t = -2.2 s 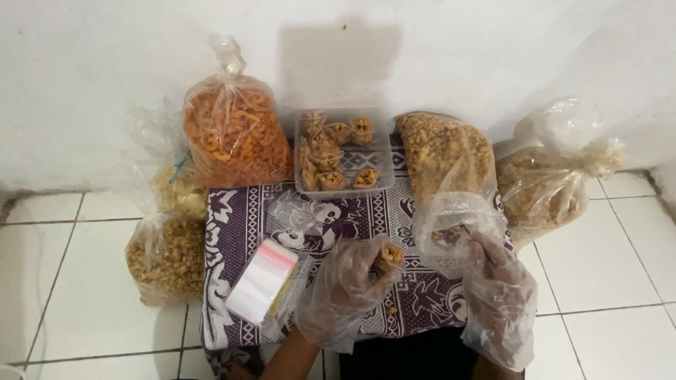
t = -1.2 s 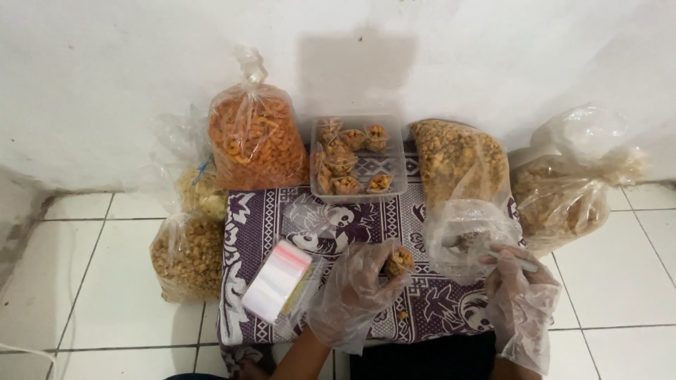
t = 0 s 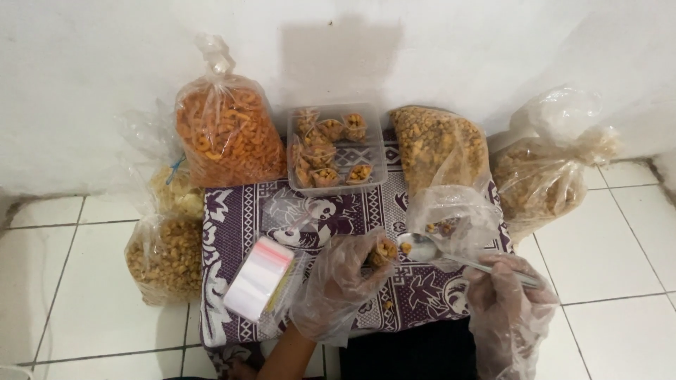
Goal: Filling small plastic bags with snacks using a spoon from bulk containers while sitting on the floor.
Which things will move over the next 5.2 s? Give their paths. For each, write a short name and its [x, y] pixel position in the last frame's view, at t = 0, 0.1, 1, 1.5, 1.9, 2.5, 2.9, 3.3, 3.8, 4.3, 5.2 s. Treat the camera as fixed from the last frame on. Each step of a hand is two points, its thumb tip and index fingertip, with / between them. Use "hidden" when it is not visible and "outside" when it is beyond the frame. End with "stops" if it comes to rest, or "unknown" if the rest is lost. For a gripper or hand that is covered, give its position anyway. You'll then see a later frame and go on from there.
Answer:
metal spoon: [467, 262] [456, 263] [466, 235] [457, 243] [461, 245] [469, 245] [471, 242] [478, 241] [484, 241] [491, 254] [448, 282]
left hand: [393, 260]/[383, 232] [391, 259]/[386, 239] [382, 250]/[388, 258] [389, 258]/[379, 232] [388, 259]/[379, 232] [391, 263]/[377, 232] [391, 260]/[378, 232] [391, 261]/[379, 232] [391, 261]/[380, 239] [396, 261]/[382, 234] [393, 264]/[388, 240]
right hand: [499, 260]/[482, 260] [484, 263]/[468, 260] [465, 257]/[462, 250] [462, 254]/[459, 243] [473, 248]/[466, 244] [490, 240]/[481, 242] [492, 235]/[481, 240] [502, 236]/[488, 240] [510, 240]/[496, 242] [524, 253]/[508, 256] [473, 296]/[466, 292]

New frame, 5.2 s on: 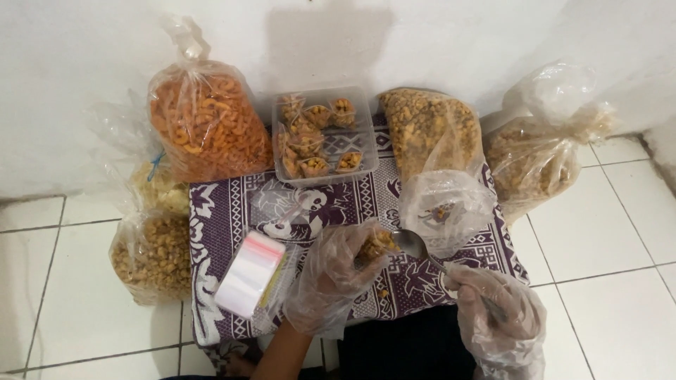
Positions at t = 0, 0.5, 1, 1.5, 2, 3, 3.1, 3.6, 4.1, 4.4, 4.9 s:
metal spoon: [444, 269] [445, 269] [418, 272] [410, 277] [412, 279] [408, 280] [402, 279] [405, 278] [405, 277] [412, 275] [418, 275]
left hand: [387, 253]/[381, 228] [387, 253]/[377, 224] [382, 252]/[382, 237] [372, 237]/[390, 267] [389, 256]/[378, 243] [385, 250]/[383, 252] [391, 270]/[373, 237] [383, 246]/[392, 260] [378, 245]/[388, 262] [392, 263]/[368, 232] [381, 247]/[383, 252]
right hand: [469, 282]/[461, 278] [467, 287]/[457, 277] [436, 288]/[433, 280] [436, 300]/[421, 282] [432, 317]/[421, 286] [429, 320]/[418, 289] [436, 320]/[425, 289] [423, 313]/[418, 283] [427, 306]/[417, 282] [425, 305]/[417, 283] [438, 305]/[426, 287]

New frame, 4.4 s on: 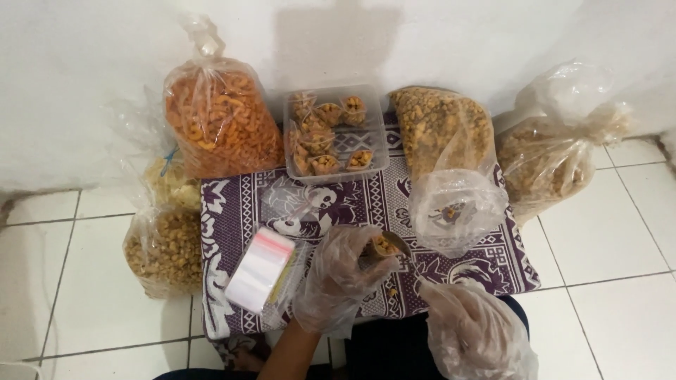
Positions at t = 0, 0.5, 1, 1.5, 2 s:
left hand: [399, 263]/[376, 231] [389, 247]/[391, 251] [390, 247]/[388, 249] [393, 250]/[390, 252] [400, 257]/[361, 237]
right hand: [433, 305]/[425, 283] [446, 305]/[434, 287] [440, 320]/[430, 279] [447, 304]/[432, 284] [438, 298]/[425, 282]

